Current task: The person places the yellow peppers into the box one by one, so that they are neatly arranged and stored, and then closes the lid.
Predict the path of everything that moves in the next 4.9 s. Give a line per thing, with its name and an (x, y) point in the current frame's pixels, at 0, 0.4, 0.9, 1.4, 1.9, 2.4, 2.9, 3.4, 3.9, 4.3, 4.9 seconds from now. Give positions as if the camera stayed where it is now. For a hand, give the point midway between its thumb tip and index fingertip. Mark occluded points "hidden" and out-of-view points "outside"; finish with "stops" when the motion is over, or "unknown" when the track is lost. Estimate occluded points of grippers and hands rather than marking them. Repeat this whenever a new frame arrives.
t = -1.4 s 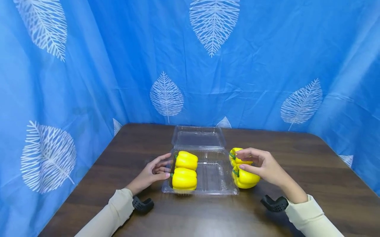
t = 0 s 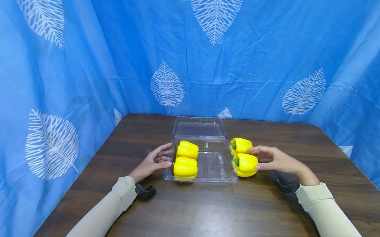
yellow bell pepper: (246, 165) (246, 165) (246, 165) (246, 166) (249, 163) (250, 161) (248, 158) (241, 158) (235, 159) (229, 157) (223, 157)
right hand: (254, 159) (252, 163) (249, 165) (249, 166) (252, 164) (254, 161) (252, 159) (246, 158) (239, 159) (234, 158) (226, 157)

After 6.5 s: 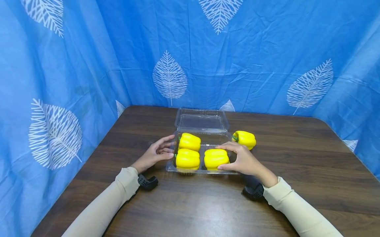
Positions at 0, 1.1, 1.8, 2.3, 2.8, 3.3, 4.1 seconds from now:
right hand: (218, 159) (217, 159) (225, 150) (229, 146) (235, 141) (240, 136) (245, 134)

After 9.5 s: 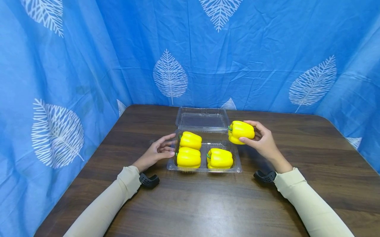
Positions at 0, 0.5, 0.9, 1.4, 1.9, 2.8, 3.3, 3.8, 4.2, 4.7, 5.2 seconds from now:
yellow bell pepper: (242, 132) (235, 132) (231, 132) (227, 133) (223, 135) (220, 138) (219, 139) (218, 141) stops
right hand: (245, 130) (238, 130) (235, 130) (230, 130) (225, 133) (222, 137) (221, 137) (220, 140) (221, 140) (231, 129) (236, 128)

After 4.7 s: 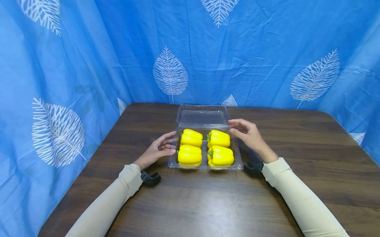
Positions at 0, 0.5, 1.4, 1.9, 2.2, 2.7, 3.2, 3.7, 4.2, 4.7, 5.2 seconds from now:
right hand: (232, 127) (237, 125) (234, 130) (234, 128) (235, 127) (235, 127) (237, 128) (239, 127) (239, 130) (237, 133) (237, 140)

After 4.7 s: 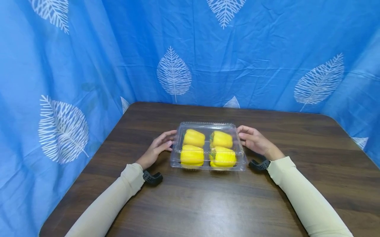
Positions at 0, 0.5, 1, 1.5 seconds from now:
left hand: (175, 137) (179, 144) (179, 150) (178, 151)
right hand: (240, 135) (240, 141) (242, 146) (239, 151)

